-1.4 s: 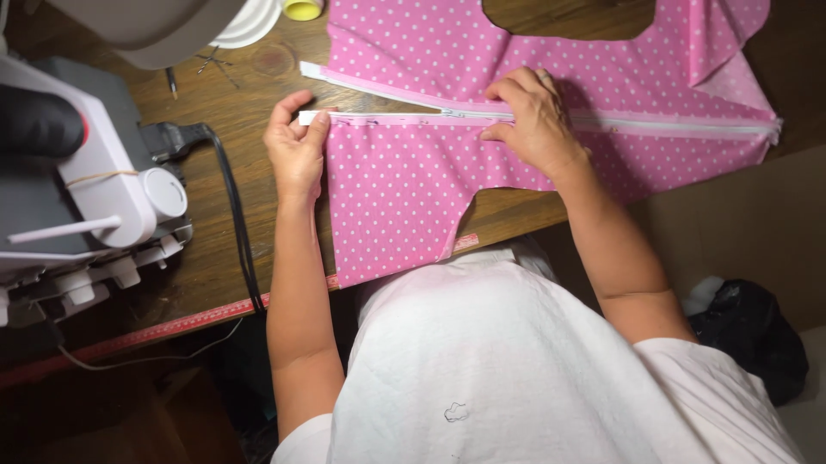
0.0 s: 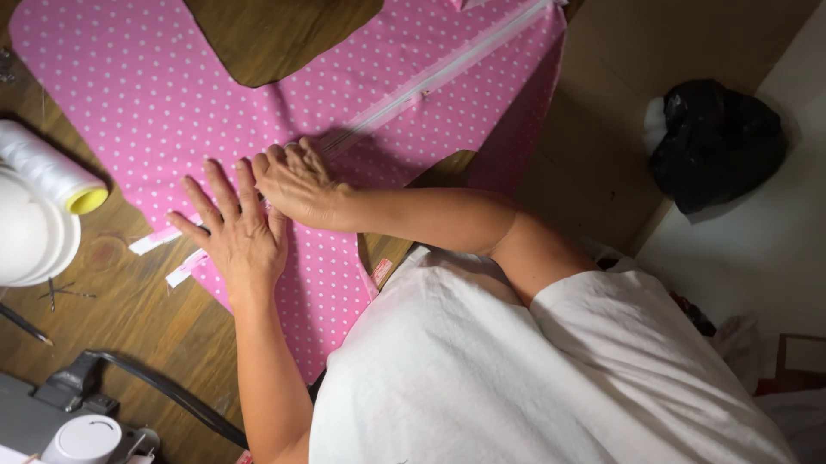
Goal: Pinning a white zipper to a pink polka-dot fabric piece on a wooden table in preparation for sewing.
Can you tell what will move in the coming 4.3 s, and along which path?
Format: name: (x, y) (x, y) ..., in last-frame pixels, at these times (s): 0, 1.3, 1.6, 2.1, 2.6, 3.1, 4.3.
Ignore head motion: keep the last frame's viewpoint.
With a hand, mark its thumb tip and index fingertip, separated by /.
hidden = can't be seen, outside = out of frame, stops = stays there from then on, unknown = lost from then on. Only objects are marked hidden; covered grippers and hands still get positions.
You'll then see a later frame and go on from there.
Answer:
pink polka-dot fabric: (303, 116) (408, 49) (417, 32) (394, 35) (410, 21) (405, 34) (410, 25)
white zipper: (355, 129) (436, 81) (473, 68) (468, 66) (492, 47) stops
left hand: (284, 200)/(241, 160) (428, 58)/(417, 19) outside outside outside outside outside
right hand: (272, 194)/(269, 175) outside outside outside outside outside outside

